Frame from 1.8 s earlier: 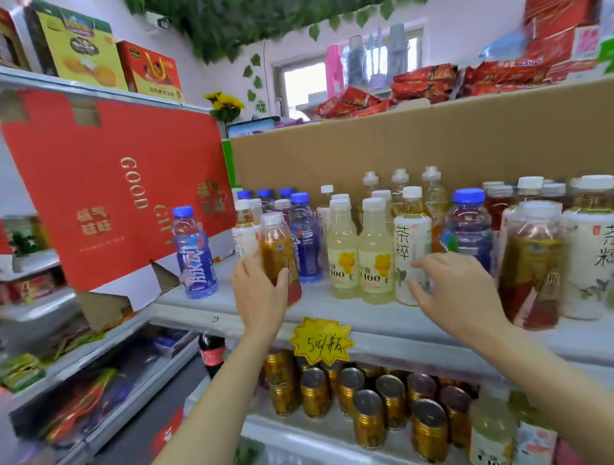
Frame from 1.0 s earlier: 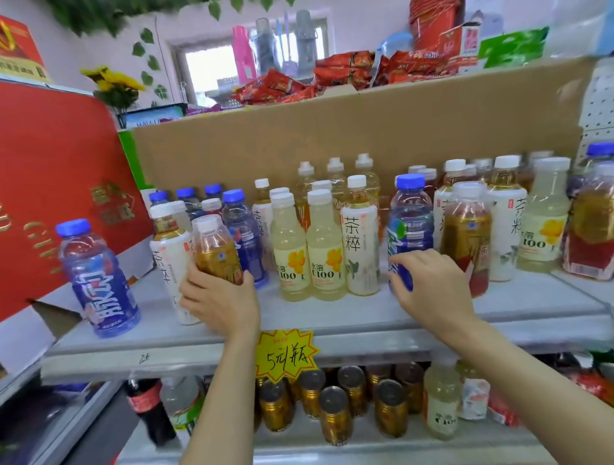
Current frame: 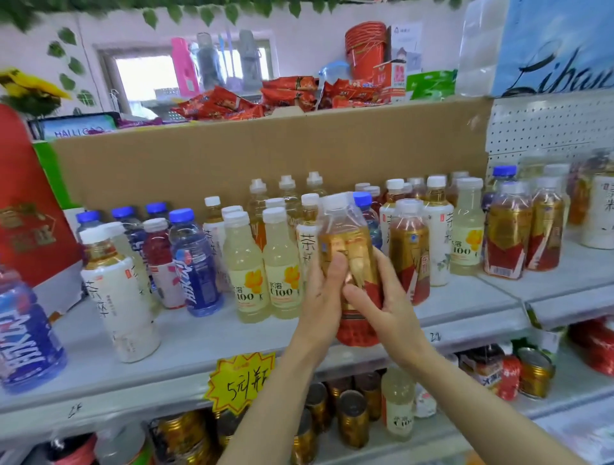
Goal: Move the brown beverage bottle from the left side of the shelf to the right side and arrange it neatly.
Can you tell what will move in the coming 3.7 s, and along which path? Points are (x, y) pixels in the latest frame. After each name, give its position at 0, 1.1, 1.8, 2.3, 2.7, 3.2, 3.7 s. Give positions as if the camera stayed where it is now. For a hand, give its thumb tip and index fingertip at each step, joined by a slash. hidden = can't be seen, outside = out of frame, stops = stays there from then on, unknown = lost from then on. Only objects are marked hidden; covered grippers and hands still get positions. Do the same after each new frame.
brown drink bottle with gold and red label: (347, 268) (565, 284) outside outside outside outside (580, 226)
brown drink bottle with gold and red label: (410, 251) (410, 244) (534, 234) (606, 222) (599, 218) (549, 232) (490, 240)
left hand: (343, 248)/(342, 233) (432, 254)/(384, 241) (557, 241)/(518, 225) outside/(587, 211) outside/(569, 209) (569, 237)/(526, 231) (510, 246)/(469, 241)
right hand: (346, 289)/(354, 244) (575, 294)/(560, 267) outside outside outside outside (580, 238)/(582, 208)

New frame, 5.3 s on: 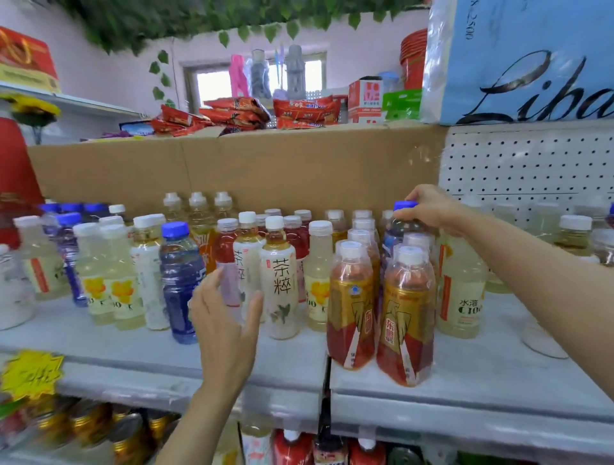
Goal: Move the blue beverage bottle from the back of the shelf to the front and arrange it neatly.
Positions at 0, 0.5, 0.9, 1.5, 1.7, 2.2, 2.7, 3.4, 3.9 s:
blue bottle with lime label: (182, 282) (151, 292) (122, 301) (69, 318) outside outside outside outside outside
blue bottle with peach label: (399, 242) (347, 252) (291, 263) (163, 288) (97, 297) outside outside outside outside
white-label tea bottle: (10, 288) (10, 288) (10, 288) (10, 288) (10, 288) (10, 288) (10, 288) (7, 281) (5, 276)

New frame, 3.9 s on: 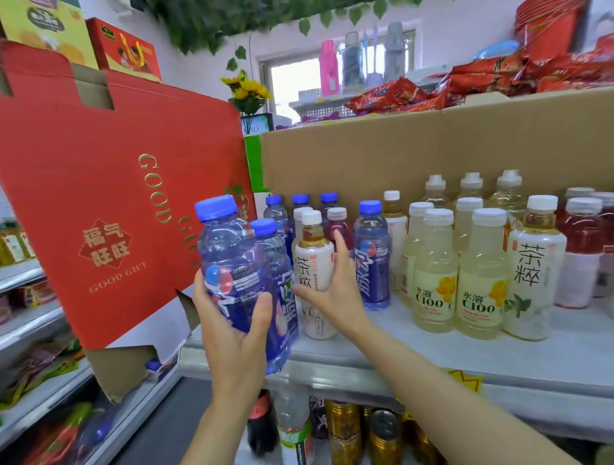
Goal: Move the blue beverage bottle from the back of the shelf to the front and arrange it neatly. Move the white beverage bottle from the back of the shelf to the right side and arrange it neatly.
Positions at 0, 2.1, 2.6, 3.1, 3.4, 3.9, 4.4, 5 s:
blue bottle with peach label: (240, 285) (319, 281) (319, 281) (319, 281) hidden hidden hidden hidden
white-label tea bottle: (316, 274) (502, 271) (580, 300) outside hidden hidden hidden hidden
pale yellow C100 bottle: (300, 235) (301, 223) (402, 228) outside outside outside outside outside
left hand: (268, 295)/(215, 261) (303, 198)/(298, 197) unknown
right hand: (288, 289)/(335, 230) (462, 279)/(503, 238) (521, 293)/(594, 254) outside unknown

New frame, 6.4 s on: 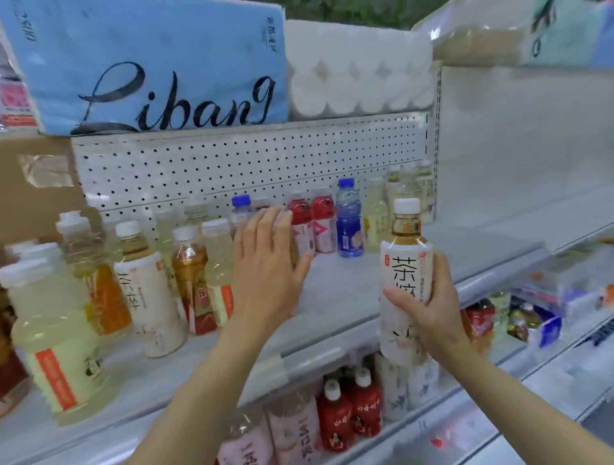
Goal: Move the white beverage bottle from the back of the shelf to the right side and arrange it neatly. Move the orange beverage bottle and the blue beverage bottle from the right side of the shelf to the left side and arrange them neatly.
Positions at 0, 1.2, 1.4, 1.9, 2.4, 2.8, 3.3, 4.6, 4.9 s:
white-label tea bottle: (406, 283) (450, 196) (441, 194) (434, 197) (444, 189) (444, 189) (444, 189) hidden hidden
orange drink bottle with sport cap: hidden (409, 215) (408, 214) (404, 215) (368, 212) (360, 224) (351, 230) (166, 450) outside
blue bottle with peach label: (349, 218) (349, 218) (349, 218) (349, 218) (349, 218) (353, 219) (350, 218) (323, 339) (195, 416)
left hand: (307, 247)/(281, 212) (419, 209)/(390, 202) (423, 209)/(385, 202) (417, 209)/(384, 204) (376, 199)/(353, 199) (370, 211)/(340, 207) (362, 216)/(334, 218) (206, 392)/(91, 396) outside
right hand: (389, 289)/(408, 256) (434, 193)/(449, 184) (425, 192)/(439, 186) (422, 199)/(437, 184) (361, 180)/(361, 157) (340, 210)/(341, 175) (334, 219)/(352, 178) (294, 339)/(315, 241) (143, 446)/(173, 298)

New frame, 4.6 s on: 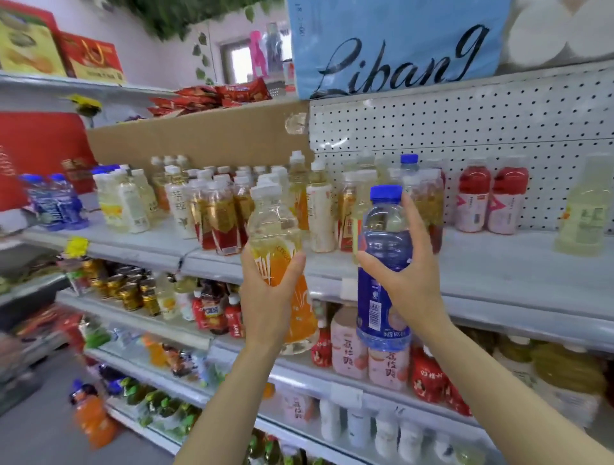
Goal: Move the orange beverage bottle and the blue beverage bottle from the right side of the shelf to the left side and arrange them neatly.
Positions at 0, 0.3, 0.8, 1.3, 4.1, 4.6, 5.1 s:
orange drink bottle with sport cap: (280, 267) (203, 283) (110, 292) (37, 275) (26, 186) (75, 185) (127, 199)
blue bottle with peach label: (386, 268) (297, 270) (173, 268) (66, 247) (63, 181) stops
left hand: (300, 252)/(264, 232) (215, 267)/(186, 254) (112, 268)/(83, 259) (22, 254)/(5, 245) (7, 175)/(3, 167) (25, 171)/(49, 168) (83, 182)/(85, 173)
right hand: (360, 255)/(404, 196) (275, 262)/(305, 205) (152, 262)/(185, 212) (63, 241)/(91, 199) (66, 157)/(76, 155) (28, 181)/(42, 172) (84, 186)/(100, 181)

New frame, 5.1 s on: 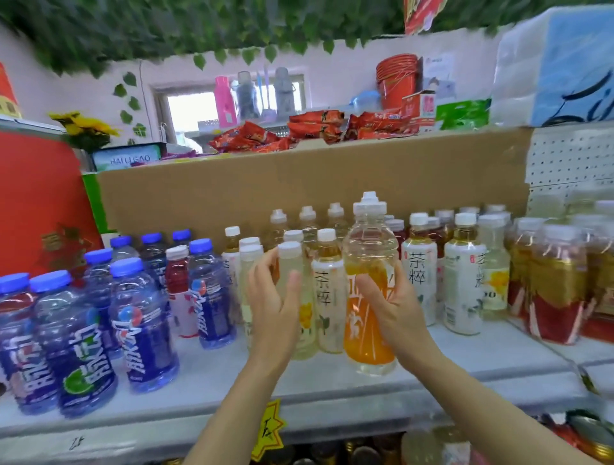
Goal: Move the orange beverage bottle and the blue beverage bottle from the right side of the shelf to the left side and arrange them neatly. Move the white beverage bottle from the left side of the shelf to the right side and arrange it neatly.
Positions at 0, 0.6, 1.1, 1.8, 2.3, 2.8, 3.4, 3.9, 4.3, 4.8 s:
orange drink bottle with sport cap: (370, 285) (353, 257) (329, 262) (324, 258) (324, 258) (324, 258) (324, 258) hidden hidden hidden
white-label tea bottle with green leaves: (329, 290) (329, 290) (329, 290) (344, 286) (360, 282) (426, 282) outside outside outside outside
white-label tea bottle with green leaves: (464, 274) (464, 274) (464, 274) (464, 274) (464, 272) (507, 252) outside outside outside outside
left hand: (297, 265)/(284, 246) (348, 254)/(329, 220) (350, 262)/(331, 219) (366, 298)/(328, 258) (380, 269)/(352, 267) (451, 273)/(422, 257) outside outside outside outside
right hand: (356, 272)/(364, 255) (349, 252)/(358, 234) (321, 260)/(335, 243) (355, 299)/(342, 270) (442, 284)/(490, 253) (485, 256)/(549, 216) outside outside outside outside

